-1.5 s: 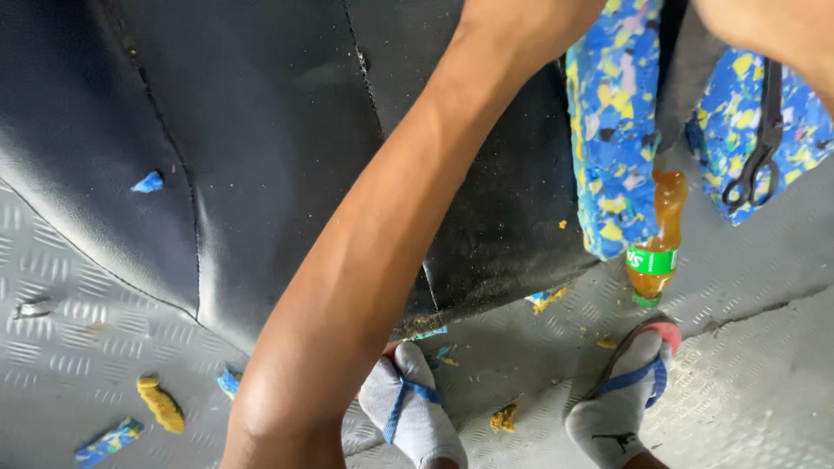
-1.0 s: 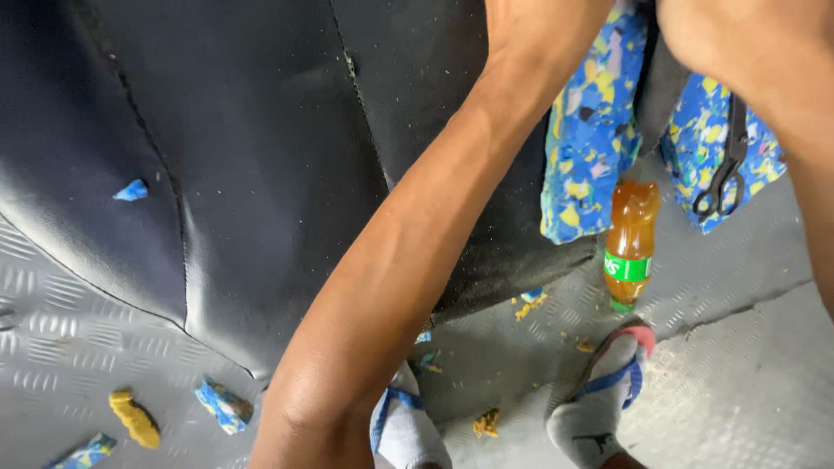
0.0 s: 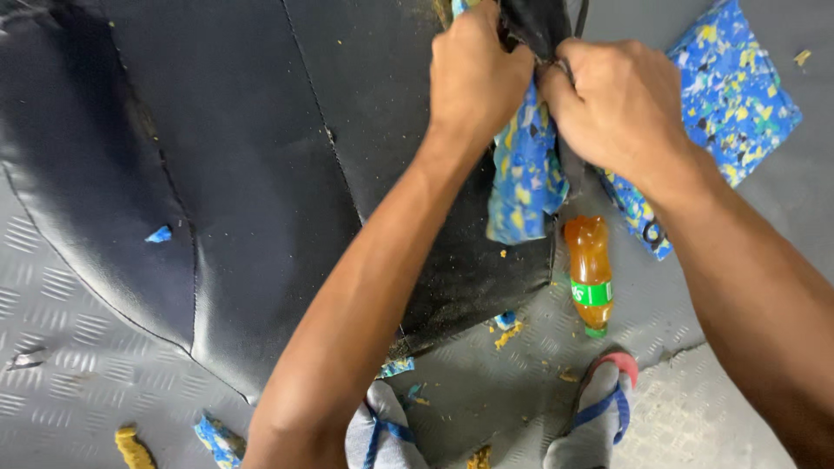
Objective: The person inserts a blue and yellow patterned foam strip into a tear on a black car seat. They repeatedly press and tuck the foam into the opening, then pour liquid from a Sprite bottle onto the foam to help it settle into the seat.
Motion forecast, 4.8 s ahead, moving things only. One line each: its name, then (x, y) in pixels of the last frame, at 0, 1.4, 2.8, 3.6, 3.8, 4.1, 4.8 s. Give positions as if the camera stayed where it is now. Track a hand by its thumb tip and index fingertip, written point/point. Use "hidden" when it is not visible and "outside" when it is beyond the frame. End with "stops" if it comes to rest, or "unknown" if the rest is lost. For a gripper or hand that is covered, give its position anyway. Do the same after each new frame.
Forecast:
blue and yellow foam strip: (525, 137) (506, 113) (509, 126) (515, 129) (531, 129) (537, 125) (526, 116)
black car seat: (267, 143) (283, 119) (276, 146) (301, 155) (311, 149) (328, 147) (309, 148)
left hand: (515, 46)/(502, 22) (463, 6)/outside (474, 50)/outside (551, 165)/(523, 127) (546, 218)/(551, 154) (543, 178)/(550, 134) (555, 209)/(554, 142)
right hand: (550, 73)/(566, 86) (533, 85)/(563, 89) (543, 146)/(578, 154) (568, 180)/(592, 155) (557, 210)/(569, 192) (552, 211)/(572, 183) (575, 187)/(588, 172)

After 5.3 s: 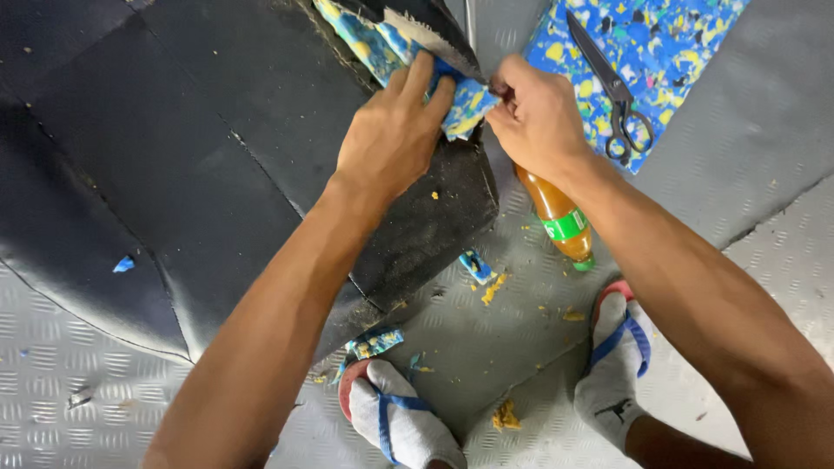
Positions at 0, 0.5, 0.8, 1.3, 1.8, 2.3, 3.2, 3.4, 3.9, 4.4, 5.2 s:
blue and yellow foam strip: (407, 59) (404, 56) (399, 65) (398, 56) (393, 60) (387, 47) (384, 42) (385, 41) (403, 60) (392, 58) (392, 54)
left hand: (430, 121)/(446, 75) (472, 130)/(460, 95) (460, 121)/(455, 100) (481, 119)/(472, 87) (470, 148)/(466, 110) (417, 108)/(416, 81) (417, 101)/(410, 79) (415, 97)/(408, 72) (390, 51)/(379, 25) (373, 60)/(361, 14) (367, 59)/outside
right hand: (484, 100)/(500, 95) (489, 105)/(498, 97) (488, 119)/(509, 117) (489, 107)/(510, 109) (472, 117)/(491, 118) (432, 89)/outside (426, 49)/outside (433, 38)/outside (411, 22)/outside (405, 22)/outside outside

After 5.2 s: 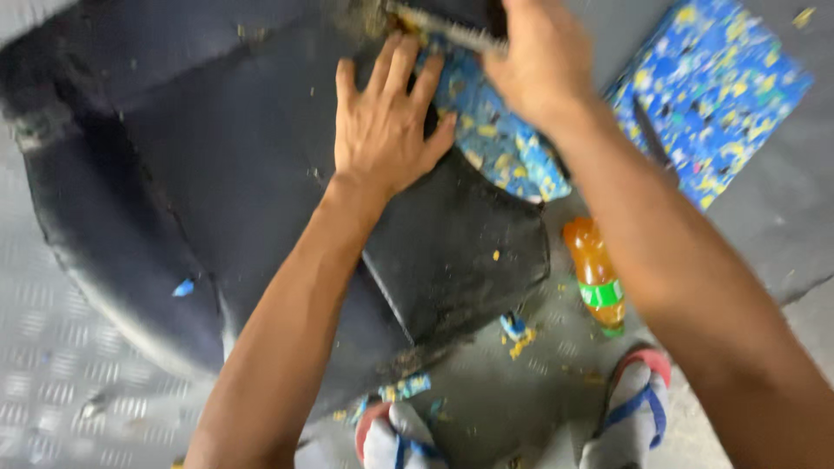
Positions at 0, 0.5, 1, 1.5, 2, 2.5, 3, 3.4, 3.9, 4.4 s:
blue and yellow foam strip: (476, 117) (487, 119) (474, 117) (490, 110) (496, 109) (497, 127) (492, 121) (489, 116) (493, 124) (491, 123)
black car seat: (287, 176) (282, 165) (289, 167) (312, 168) (318, 161) (318, 171) (316, 169) (316, 168) (324, 169) (317, 165)
left hand: (452, 118)/(432, 55) (492, 136)/(488, 79) (487, 146)/(495, 101) (525, 181)/(525, 155) (528, 201)/(558, 175) (519, 210)/(541, 183) (515, 164)/(518, 135) (532, 201)/(561, 176) (538, 213)/(565, 180) (540, 212)/(546, 191)
right hand: (491, 41)/outside (513, 140)/(534, 56) (520, 146)/(549, 75) (559, 173)/(571, 116) (560, 172)/(575, 111) (553, 183)/(576, 156) (561, 193)/(546, 154) (557, 199)/(561, 159) (568, 214)/(563, 192) (562, 195)/(572, 188)

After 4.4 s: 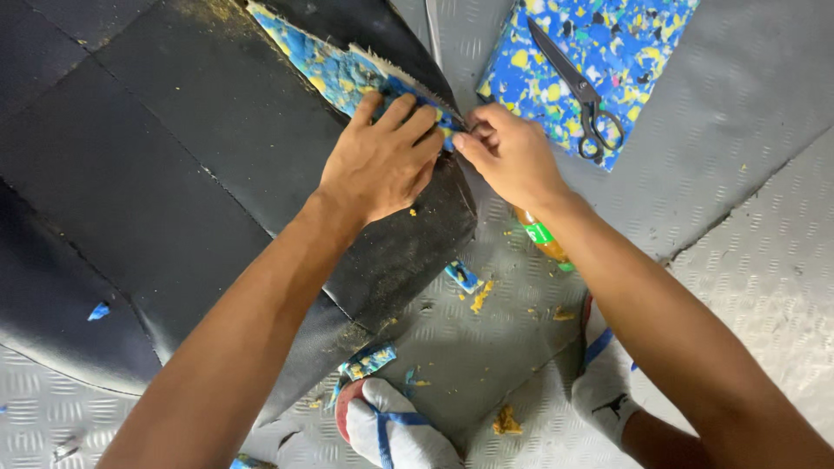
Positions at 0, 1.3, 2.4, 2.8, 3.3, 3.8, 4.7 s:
blue and yellow foam strip: (358, 81) (371, 161) (359, 198) (357, 205) (339, 209) (330, 209) (335, 196)
black car seat: (195, 167) (198, 199) (191, 222) (192, 227) (168, 242) (155, 250) (138, 243)
left hand: (437, 161)/(436, 138) (425, 265)/(437, 226) (402, 207)/(389, 239) (400, 219)/(389, 241) (384, 216)/(367, 235) (359, 215)/(355, 238) (363, 217)/(340, 202)
right hand: (464, 139)/(474, 129) (445, 227)/(461, 221) (478, 115)/(468, 124) (406, 171)/(427, 127) (396, 212)/(425, 165) (343, 173)/(302, 163) (337, 178)/(329, 168)

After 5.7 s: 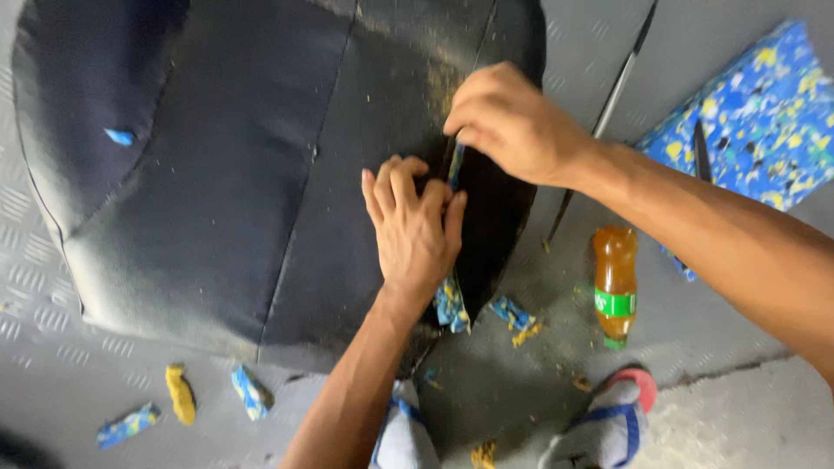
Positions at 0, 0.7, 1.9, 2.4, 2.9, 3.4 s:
blue and yellow foam strip: (453, 195) (452, 253) (463, 230) (463, 230) (505, 148) (531, 158)
black car seat: (287, 150) (289, 169) (301, 141) (314, 128) stops
black scissors: (704, 169) (704, 169) (704, 169) (704, 169) (733, 230) (781, 272)
left hand: (463, 195)/(446, 193) (456, 180)/(453, 164) (428, 282)/(427, 217) (489, 221)/(495, 163) (532, 233)/(546, 223) (533, 242)/(553, 226)
right hand: (456, 139)/(453, 129) (472, 156)/(474, 146) (512, 251)/(519, 211) (725, 199)/(735, 177) (691, 253)/(713, 237) (696, 286)/(710, 276)

